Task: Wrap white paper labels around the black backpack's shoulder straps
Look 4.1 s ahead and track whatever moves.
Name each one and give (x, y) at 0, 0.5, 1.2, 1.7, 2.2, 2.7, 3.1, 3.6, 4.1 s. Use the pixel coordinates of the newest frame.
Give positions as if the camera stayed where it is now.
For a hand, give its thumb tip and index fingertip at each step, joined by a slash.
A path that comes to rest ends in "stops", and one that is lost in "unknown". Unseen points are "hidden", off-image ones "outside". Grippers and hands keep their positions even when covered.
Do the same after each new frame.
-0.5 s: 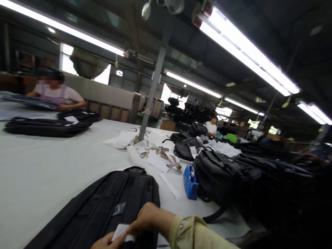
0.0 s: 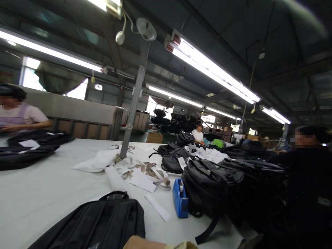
black backpack: (99, 225) (99, 225) outside outside outside outside outside outside outside
white paper label: outside outside outside outside (145, 240) stops

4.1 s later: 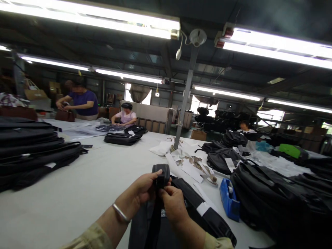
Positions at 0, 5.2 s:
left hand: (163, 172)/(168, 179) (164, 211)/(167, 218)

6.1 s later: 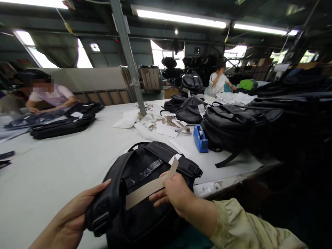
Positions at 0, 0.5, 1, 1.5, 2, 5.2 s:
black backpack: (143, 190) (149, 186) (154, 187) (152, 189) (149, 191) (149, 191)
white paper label with brown back: (153, 186) (140, 191) (129, 196) (113, 203) (112, 204) (122, 202)
left hand: (114, 187)/(120, 186) (129, 190)/(134, 191) (126, 200)/(132, 201) (123, 203)/(127, 205) (114, 201)/(121, 212) (120, 204)/(123, 206)

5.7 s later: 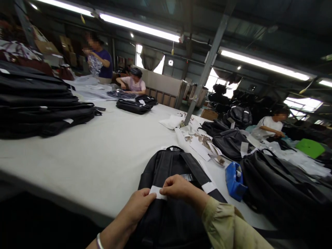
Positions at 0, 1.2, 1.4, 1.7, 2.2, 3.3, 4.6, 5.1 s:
white paper label with brown back: (158, 193) (159, 192) (161, 192) (160, 192) (158, 193) (159, 191) (155, 189) (153, 167)
right hand: (160, 193)/(163, 195) (166, 184)/(165, 186) (165, 187)/(163, 189) (166, 192)/(164, 194) (159, 192)/(165, 193) (169, 197)/(169, 190) (157, 192)/(162, 193) (217, 178)/(216, 179)

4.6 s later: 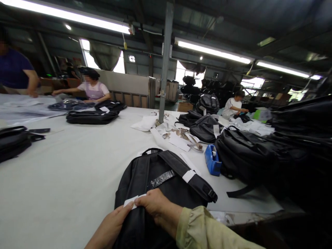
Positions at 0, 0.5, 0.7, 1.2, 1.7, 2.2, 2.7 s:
black backpack: (158, 194) (158, 194) (161, 200) (150, 187) (154, 184) (152, 184) (154, 166)
white paper label with brown back: (134, 201) (127, 179) stops
right hand: (135, 204)/(141, 203) (193, 166)/(193, 168) (200, 174)/(197, 181) (194, 197)/(194, 200) (190, 207)/(182, 194) (178, 209)/(167, 198) (178, 162)/(175, 156)

